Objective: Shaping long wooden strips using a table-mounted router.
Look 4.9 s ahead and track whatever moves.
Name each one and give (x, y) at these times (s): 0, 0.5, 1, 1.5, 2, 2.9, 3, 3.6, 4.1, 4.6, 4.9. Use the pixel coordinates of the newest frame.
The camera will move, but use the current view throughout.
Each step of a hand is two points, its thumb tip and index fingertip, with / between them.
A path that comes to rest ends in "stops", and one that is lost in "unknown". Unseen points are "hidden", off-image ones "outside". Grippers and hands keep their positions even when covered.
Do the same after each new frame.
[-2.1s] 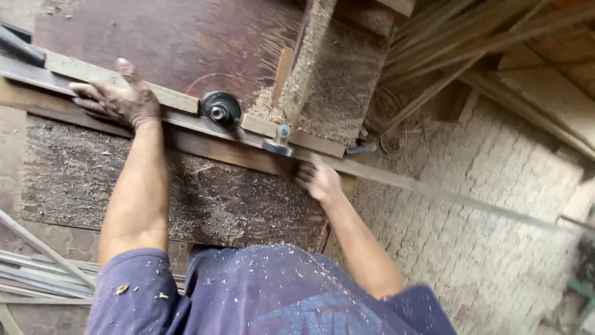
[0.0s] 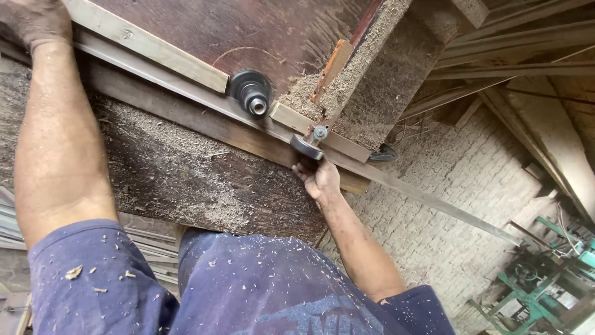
long thin wooden strip: (279, 133) (262, 127) (262, 130) (266, 136) (272, 136) (293, 143) (300, 146) (267, 129) (272, 134) (279, 134) (273, 131)
left hand: outside (120, 12)/(76, 15) outside/(78, 8) outside outside (103, 5)/(50, 8) (104, 7)/(46, 6) outside outside outside/(72, 1) (84, 6)/(35, 10)
right hand: (317, 152)/(310, 148) (323, 153)/(314, 156) (339, 166)/(334, 170) (330, 164)/(323, 165) (321, 156)/(311, 155) (331, 155)/(321, 157) (343, 163)/(335, 166) (335, 160)/(327, 162) (325, 155)/(316, 155) (320, 145)/(313, 153) (313, 150)/(304, 145)

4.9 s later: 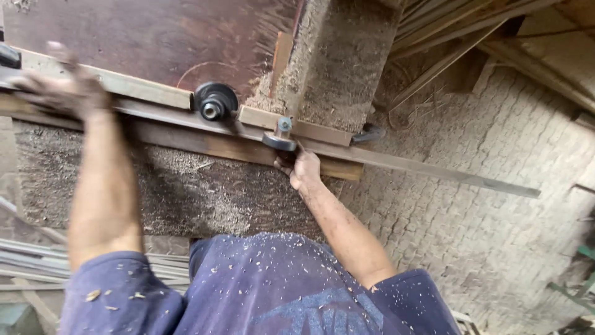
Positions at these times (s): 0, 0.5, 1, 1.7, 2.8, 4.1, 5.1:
left hand: (52, 54)/(17, 69) (99, 52)/(53, 65) (73, 47)/(26, 62) (50, 50)/(66, 65) (103, 41)/(57, 55) (34, 35)/(55, 40) (80, 54)/(38, 63)
right hand: (298, 144)/(290, 141) (345, 156)/(339, 159) (334, 152)/(329, 158) (321, 146)/(314, 148) (352, 153)/(349, 150) (323, 147)/(316, 147) (343, 157)/(339, 160)

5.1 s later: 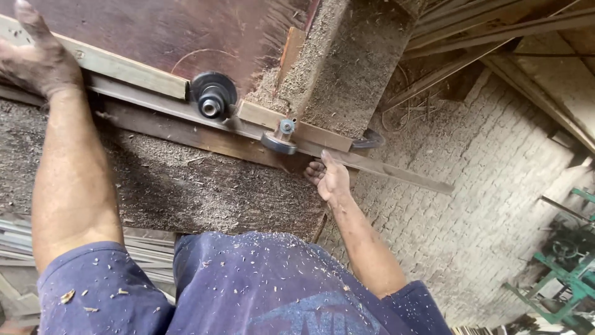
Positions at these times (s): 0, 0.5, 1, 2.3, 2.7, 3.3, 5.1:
long thin wooden strip: (228, 124) (233, 130) (226, 121) (212, 112) (214, 116) (252, 115) (200, 108)
right hand: (325, 154)/(322, 156) (313, 147)/(310, 153) (304, 149)/(294, 146) (333, 152)/(327, 154) (319, 142)/(316, 146) (315, 137)/(310, 138) (334, 151)/(325, 154)

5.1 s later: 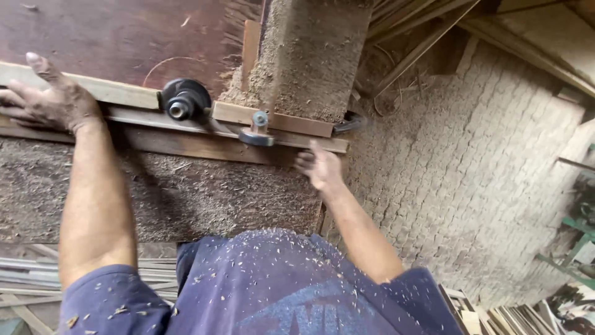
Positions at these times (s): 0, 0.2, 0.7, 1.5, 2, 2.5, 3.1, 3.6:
long thin wooden strip: (177, 123) (176, 127) (166, 125) (157, 117) (142, 116) (127, 114) (117, 116) (0, 84)
left hand: (36, 67)/(2, 82) (28, 66)/outside (13, 68)/(25, 68) (52, 57)/(18, 73) (33, 57)/(2, 67) (56, 54)/outside (61, 51)/(68, 68) (82, 45)/(47, 35)
right hand: (313, 143)/(307, 148) (330, 146)/(327, 150) (319, 146)/(315, 148) (297, 134)/(293, 140) (294, 134)/(300, 154) (309, 143)/(302, 148) (305, 138)/(297, 143) (139, 107)/(137, 115)

